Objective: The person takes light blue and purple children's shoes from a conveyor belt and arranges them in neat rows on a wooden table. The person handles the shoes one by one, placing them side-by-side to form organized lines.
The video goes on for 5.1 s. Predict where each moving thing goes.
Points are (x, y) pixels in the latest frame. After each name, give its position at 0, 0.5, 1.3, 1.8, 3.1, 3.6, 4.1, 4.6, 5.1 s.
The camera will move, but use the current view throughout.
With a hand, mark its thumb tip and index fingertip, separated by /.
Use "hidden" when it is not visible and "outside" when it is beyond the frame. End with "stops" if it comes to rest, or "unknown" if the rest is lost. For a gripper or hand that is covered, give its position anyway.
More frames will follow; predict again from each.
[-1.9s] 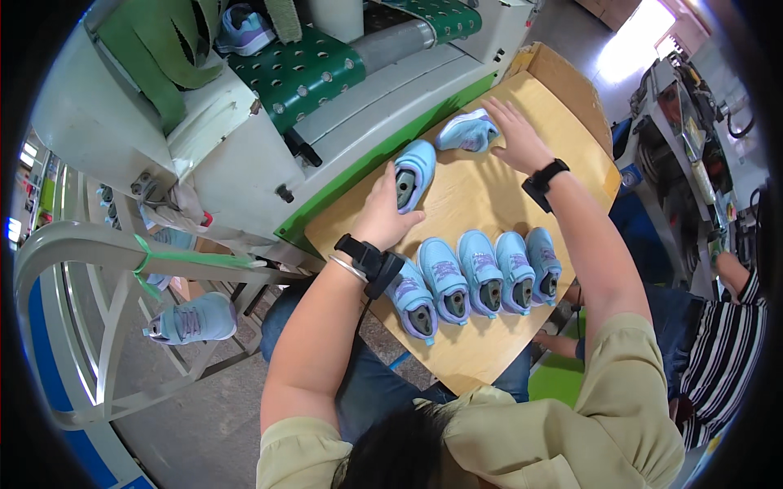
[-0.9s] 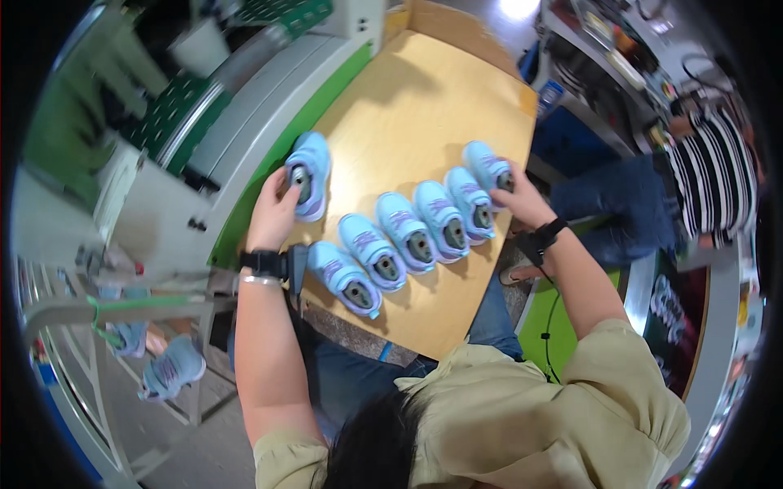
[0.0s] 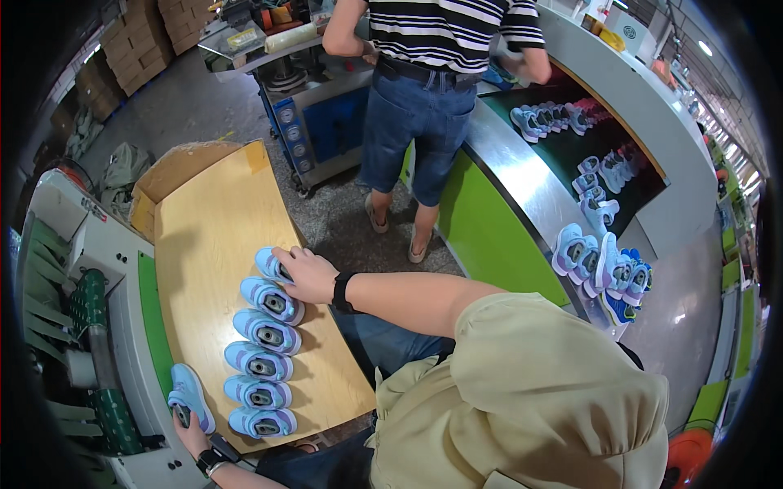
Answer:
light blue and purple shoe: hidden (178, 258) (178, 258) (178, 258) (178, 258) (178, 258) (178, 258) (178, 258) (190, 333)
left hand: (191, 412)/(174, 405) (189, 399)/(181, 389) (194, 401)/(190, 394) (193, 401)/(189, 394) (209, 386)/(205, 381) (211, 390)/(205, 383) (216, 393)/(209, 388) (232, 394)/(218, 386) (230, 393)/(203, 384)
right hand: (290, 285)/(277, 252) (289, 284)/(276, 251) (288, 285)/(274, 251) (287, 285)/(274, 251) (286, 260)/(278, 237) (282, 264)/(277, 239) (249, 245)/(260, 232) (157, 263)/(160, 243) (192, 338)/(180, 325)

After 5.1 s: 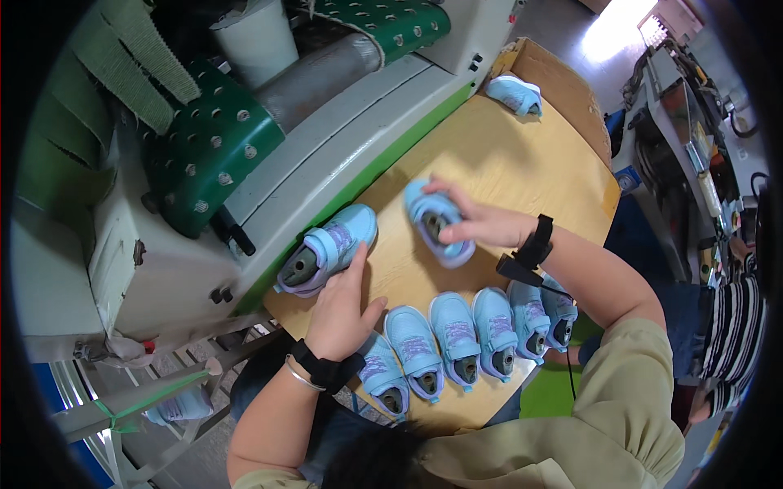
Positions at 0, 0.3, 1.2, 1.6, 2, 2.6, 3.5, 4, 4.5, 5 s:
light blue and purple shoe: (439, 222) (436, 243) (436, 243) (410, 248) stops
light blue and purple shoe: (515, 95) (516, 91) (478, 220) (452, 247) (450, 254) stops
light blue and purple shoe: hidden hidden hidden (626, 237) (551, 181) (483, 232) (484, 239) stops
left hand: (381, 304)/(365, 253) (384, 304)/(372, 260) (385, 294)/(373, 257) (389, 282)/(378, 232) (395, 291)/(391, 243) (392, 285)/(383, 241) (421, 350)/(437, 304) (430, 355)/(450, 328) stops
right hand: (442, 237)/(427, 189) (501, 109)/(502, 84) (476, 196)/(473, 173) (460, 278)/(453, 225) (533, 185)/(546, 149) (488, 222)/(494, 187) (472, 356)/(521, 316) (476, 333)/(518, 306) stops

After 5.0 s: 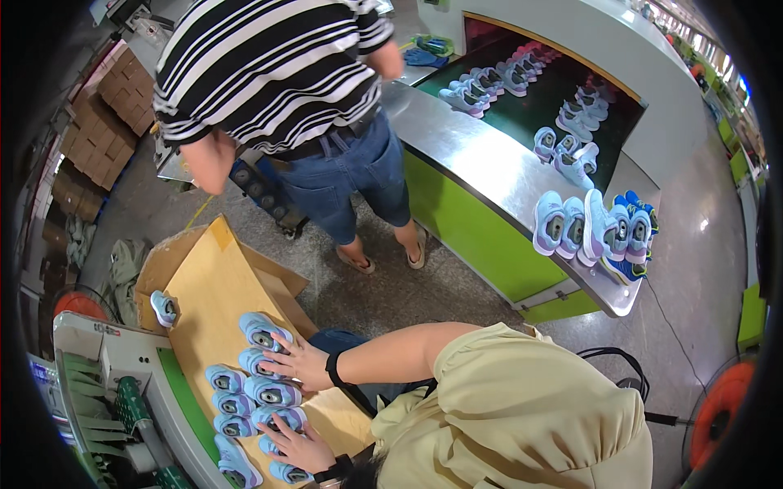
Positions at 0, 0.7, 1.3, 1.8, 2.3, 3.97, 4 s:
left hand: (302, 428)/(269, 416) (306, 430)/(271, 418) (303, 431)/(270, 418) (303, 429)/(272, 419) (310, 421)/(278, 411) (321, 417)/(289, 417) (320, 416)/(288, 416)
right hand: (299, 387)/(261, 364) (297, 384)/(263, 364) (300, 388)/(263, 365) (298, 387)/(263, 364) (310, 382)/(271, 352) (191, 344)/(188, 327) (193, 345)/(191, 329)

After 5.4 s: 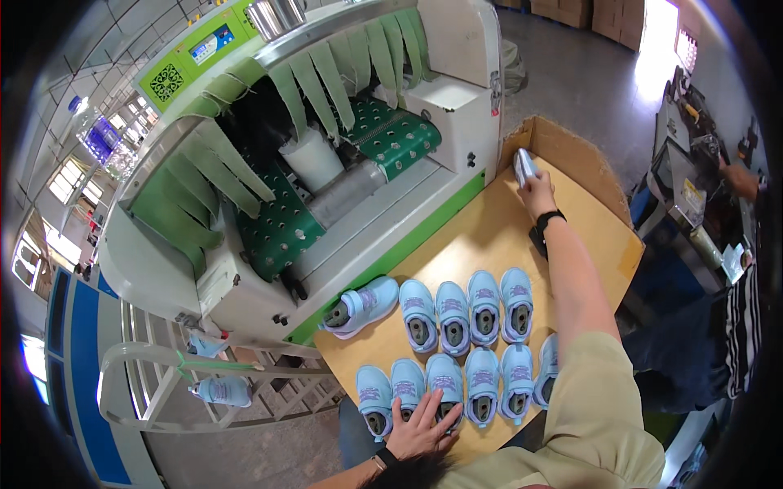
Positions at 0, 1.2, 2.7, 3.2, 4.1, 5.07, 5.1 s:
light blue and purple shoe: (548, 369) (562, 358) (338, 136) (338, 136) (338, 136) hidden hidden
light blue and purple shoe: (525, 167) (318, 315) (244, 222) (244, 222) hidden hidden hidden
light blue and purple shoe: hidden (475, 273) (474, 240) (390, 370) (263, 218) (252, 205) (252, 205)
light blue and purple shoe: (516, 381) (516, 381) (516, 381) (516, 381) (533, 309) (365, 143) (365, 143)
left hand: (455, 434)/(458, 406) (287, 285)/(355, 273) (338, 394)/(367, 379) (364, 361)/(423, 354) (271, 233)/(304, 222) (431, 420)/(431, 383) (431, 420)/(432, 384)
right hand: (521, 189)/(527, 188) (557, 371)/(579, 352) (477, 241)/(487, 216) (520, 372)/(533, 339) (546, 331)/(582, 287) (566, 239)/(580, 229) (566, 238)/(580, 222)

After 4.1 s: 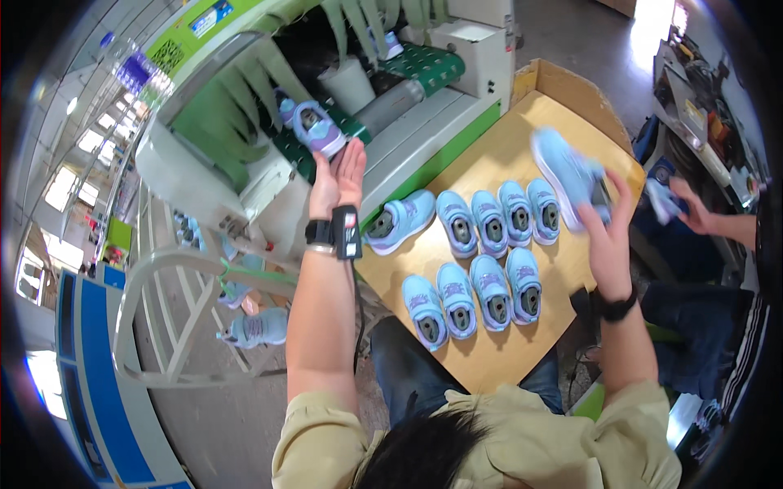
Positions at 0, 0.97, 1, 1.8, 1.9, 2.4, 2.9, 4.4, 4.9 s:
light blue and purple shoe: (313, 126) (308, 108) (308, 108) (308, 108) (308, 108) (308, 108) hidden hidden hidden
light blue and purple shoe: (571, 177) (427, 46) (427, 46) (427, 46) (427, 46) (427, 46) (427, 46) hidden hidden
light blue and purple shoe: (664, 199) (664, 199) (664, 199) (664, 199) (596, 145) (601, 232) (570, 297) (303, 117) (303, 117)
light blue and purple shoe: hidden hidden hidden hidden hidden hidden (585, 173) (491, 173) (559, 196)
left hand: (314, 149)/(345, 140) (479, 331)/(477, 289) (479, 331)/(477, 289) (474, 328)/(474, 289) (470, 328)/(469, 289) (474, 326)/(471, 286) (492, 271)/(528, 271) (481, 319)/(473, 281) (475, 319)/(469, 282)
right hand: (583, 205)/(604, 169) (578, 162)/(589, 154) (578, 160)/(588, 147) (578, 171)/(603, 156) (569, 150)/(595, 142) (579, 249)/(595, 223) (557, 338)/(582, 263) (492, 179)/(486, 160) (566, 230)/(578, 197)

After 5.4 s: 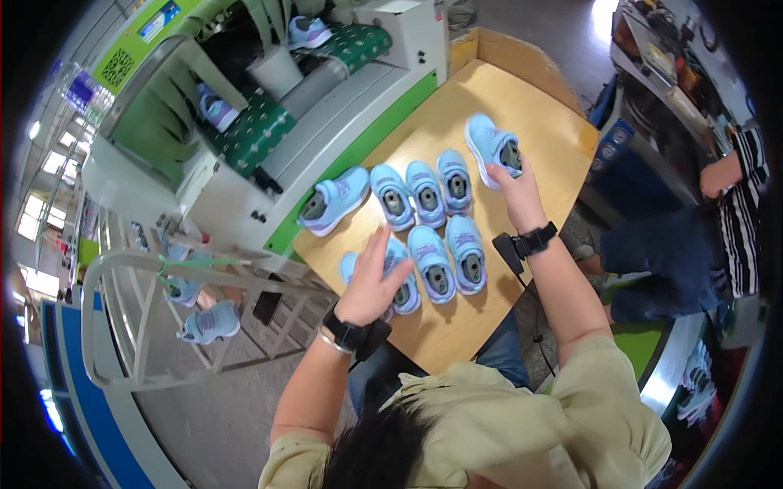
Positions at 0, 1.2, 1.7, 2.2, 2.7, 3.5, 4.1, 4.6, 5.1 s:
light blue and purple shoe: (454, 181) (333, 26) (312, 34) (312, 34) (312, 34) (312, 34) hidden hidden hidden
light blue and purple shoe: (494, 150) (232, 107) (232, 107) (232, 107) (232, 107) hidden hidden hidden hidden
light blue and purple shoe: hidden (542, 139) (552, 142) (532, 232) (503, 251) stops
light blue and purple shoe: hidden hidden hidden hidden hidden (568, 88) (568, 88) (483, 110) (418, 249)
left hand: (412, 266)/(391, 226) (416, 291)/(400, 255) (415, 291)/(403, 256) (411, 282)/(400, 251) (413, 281)/(398, 249) (413, 281)/(399, 249) (413, 284)/(399, 253) (414, 287)/(402, 254) (380, 239)/(443, 241)
right hand: (488, 166)/(504, 146) (346, 69)/(333, 34) (534, 160)/(554, 128) (525, 254)/(546, 225) (498, 268)/(521, 239) (498, 267)/(523, 239) (518, 231)/(525, 221) (487, 124)/(495, 130) (488, 227)/(475, 186)

